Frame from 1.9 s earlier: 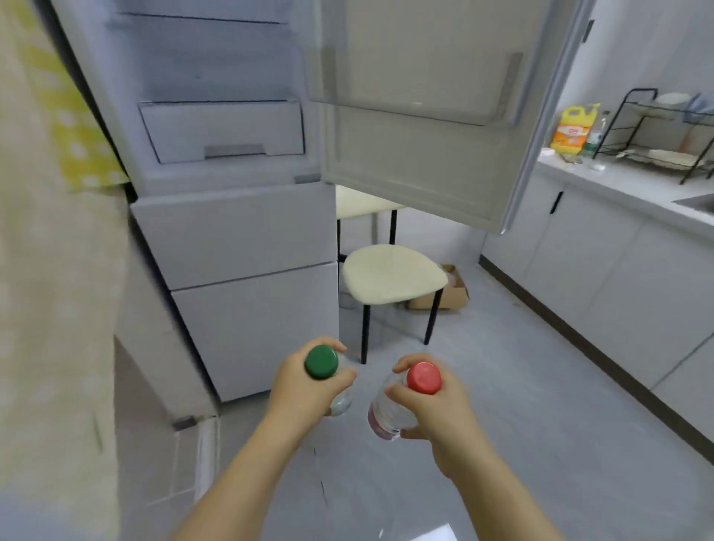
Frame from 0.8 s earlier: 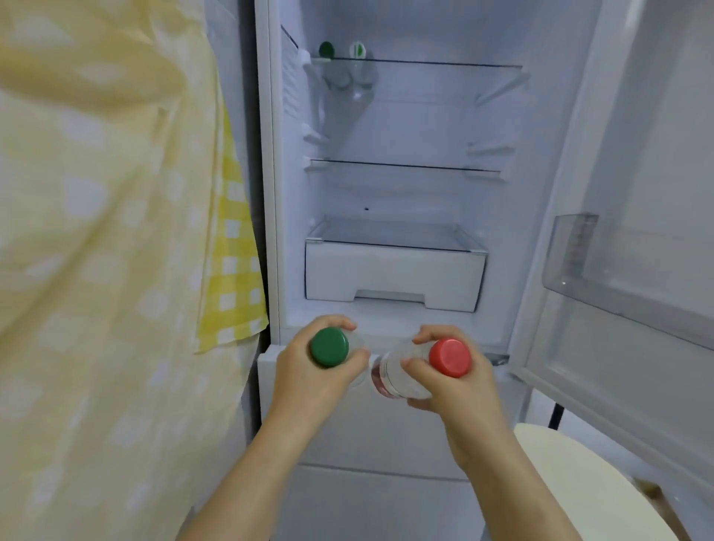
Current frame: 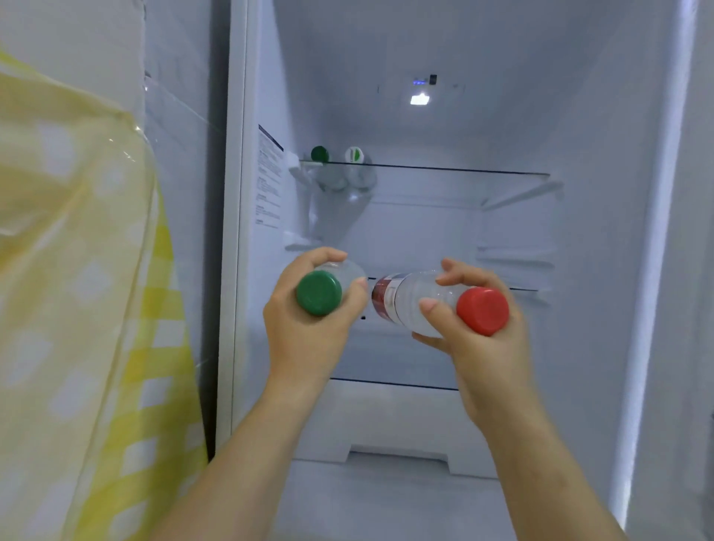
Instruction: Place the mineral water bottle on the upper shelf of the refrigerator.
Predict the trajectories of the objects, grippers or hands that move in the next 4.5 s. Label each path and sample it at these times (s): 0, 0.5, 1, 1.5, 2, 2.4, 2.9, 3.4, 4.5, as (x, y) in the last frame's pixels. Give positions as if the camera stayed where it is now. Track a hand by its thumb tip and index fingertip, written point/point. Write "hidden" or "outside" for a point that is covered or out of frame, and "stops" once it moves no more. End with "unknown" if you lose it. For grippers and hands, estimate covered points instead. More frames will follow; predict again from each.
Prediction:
green-capped water bottle: (335, 286) (321, 208) (346, 142) (373, 132) (390, 151) (391, 160) (390, 167) (390, 174) (391, 174)
red-capped water bottle: (424, 302) (411, 212) (429, 145) (427, 134) (427, 154) (426, 158) (423, 166) (419, 173) (422, 175)
left hand: (367, 279)/(351, 256) (333, 205)/(315, 179) (361, 133)/(345, 114) (390, 110)/(382, 101) (408, 135)/(400, 121) (417, 150)/(403, 133) (401, 135)/(393, 147) (400, 152)/(390, 154) (398, 144)/(396, 147)
right hand: (421, 305)/(438, 285) (396, 218)/(415, 200) (413, 143)/(434, 120) (415, 114)/(424, 98) (418, 139)/(424, 123) (416, 145)/(427, 129) (411, 146)/(416, 141) (409, 165)/(408, 159) (404, 157)/(414, 161)

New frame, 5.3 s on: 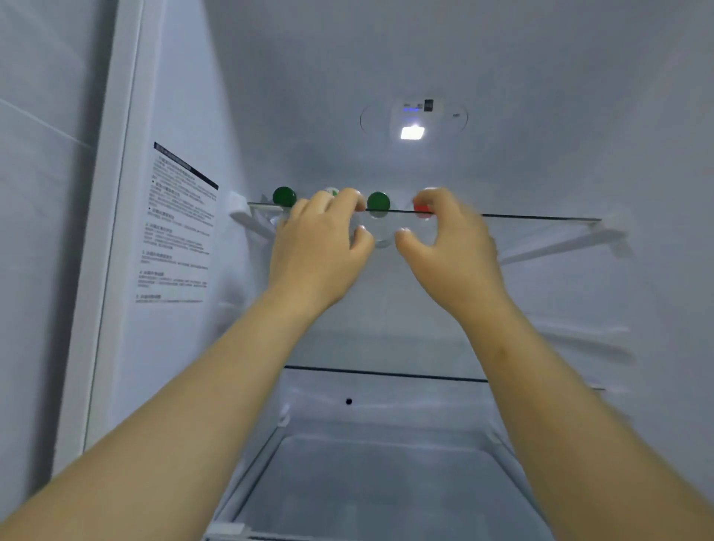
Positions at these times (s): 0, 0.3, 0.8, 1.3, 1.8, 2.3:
left hand: (357, 221)/(359, 202) (367, 349)/(363, 328) outside/(408, 537) outside unknown
right hand: (401, 222)/(412, 191) (395, 366)/(400, 325) outside/(460, 525) outside unknown

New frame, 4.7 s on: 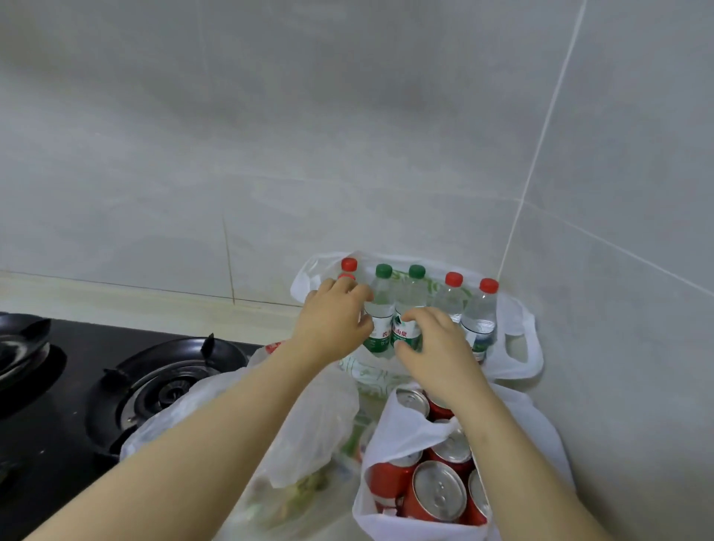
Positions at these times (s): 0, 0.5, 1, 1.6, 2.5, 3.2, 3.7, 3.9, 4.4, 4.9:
red-capped water bottle: (346, 283) (346, 283) (348, 307) (348, 308) (351, 318) (349, 328) (328, 288) (286, 280) (68, 292) outside
green-capped water bottle: (380, 310) (380, 310) (380, 310) (380, 320) (398, 329) (400, 337) (399, 310) (376, 304) (219, 302) outside
left hand: (367, 308)/(369, 289) (358, 289)/(356, 269) (357, 290)/(354, 275) (357, 296)/(347, 289) (364, 311)/(358, 308) (364, 321)/(354, 315) (338, 268)/(324, 253) (301, 261)/(283, 241) (120, 270)/(89, 244) outside
right hand: (397, 338)/(399, 309) (397, 307)/(395, 289) (378, 278)/(376, 256) (370, 301)/(374, 295) (384, 304)/(390, 304) (389, 314)/(395, 306) (397, 285)/(406, 276) (375, 283)/(386, 272) (214, 283)/(222, 272) outside

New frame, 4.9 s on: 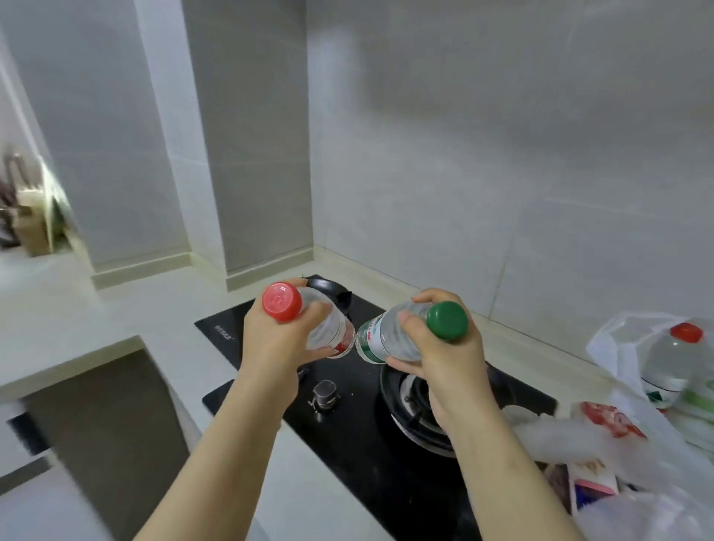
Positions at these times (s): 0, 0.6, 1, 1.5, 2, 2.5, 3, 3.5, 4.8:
red-capped water bottle: (319, 322) outside hidden hidden hidden hidden hidden hidden hidden
green-capped water bottle: (400, 332) (129, 524) hidden hidden hidden hidden hidden hidden hidden
left hand: (328, 309)/(317, 284) outside unknown
right hand: (400, 316)/(410, 302) (114, 507)/(120, 481) unknown

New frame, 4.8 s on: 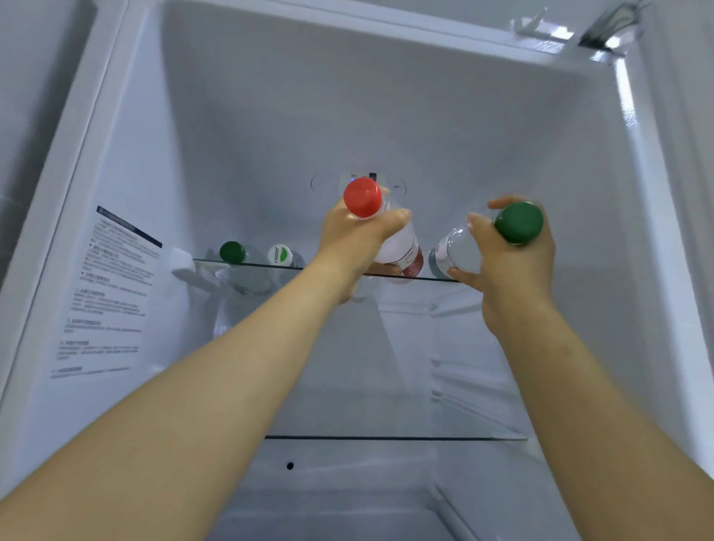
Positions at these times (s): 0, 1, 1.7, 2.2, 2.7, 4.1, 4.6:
red-capped water bottle: (388, 236) (402, 268) (398, 283) (405, 281) (398, 283) (396, 288) (395, 298)
green-capped water bottle: (474, 248) (467, 248) (458, 258) (457, 264) (452, 265) (433, 287) (430, 299)
left hand: (412, 211)/(396, 199) (434, 237)/(421, 239) (401, 265)/(392, 259) (426, 257)/(429, 260) (406, 262)/(412, 267) (408, 277)/(406, 271) (368, 255)/(370, 262)
right hand: (469, 214)/(488, 203) (466, 217)/(480, 204) (454, 227)/(467, 217) (451, 233)/(463, 223) (455, 230)/(480, 233) (430, 272)/(427, 258) (405, 264)/(392, 271)

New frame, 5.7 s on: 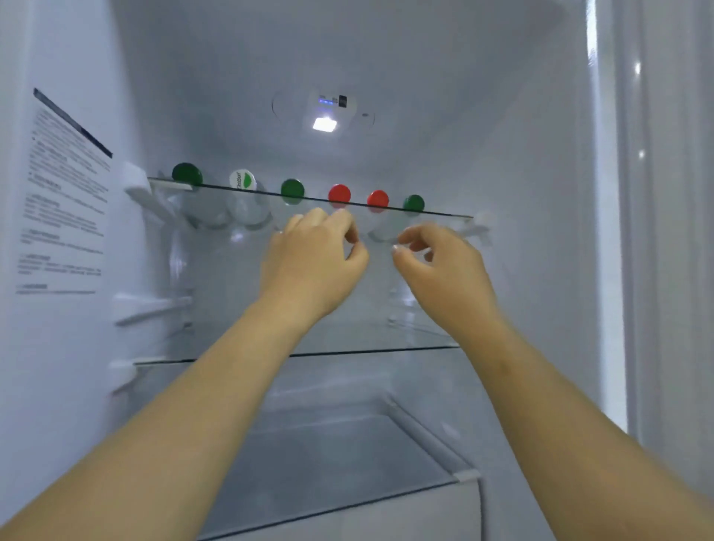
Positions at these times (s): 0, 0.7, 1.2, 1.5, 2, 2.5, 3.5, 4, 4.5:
left hand: (359, 231)/(352, 229) outside unknown
right hand: (396, 242)/(395, 232) outside unknown

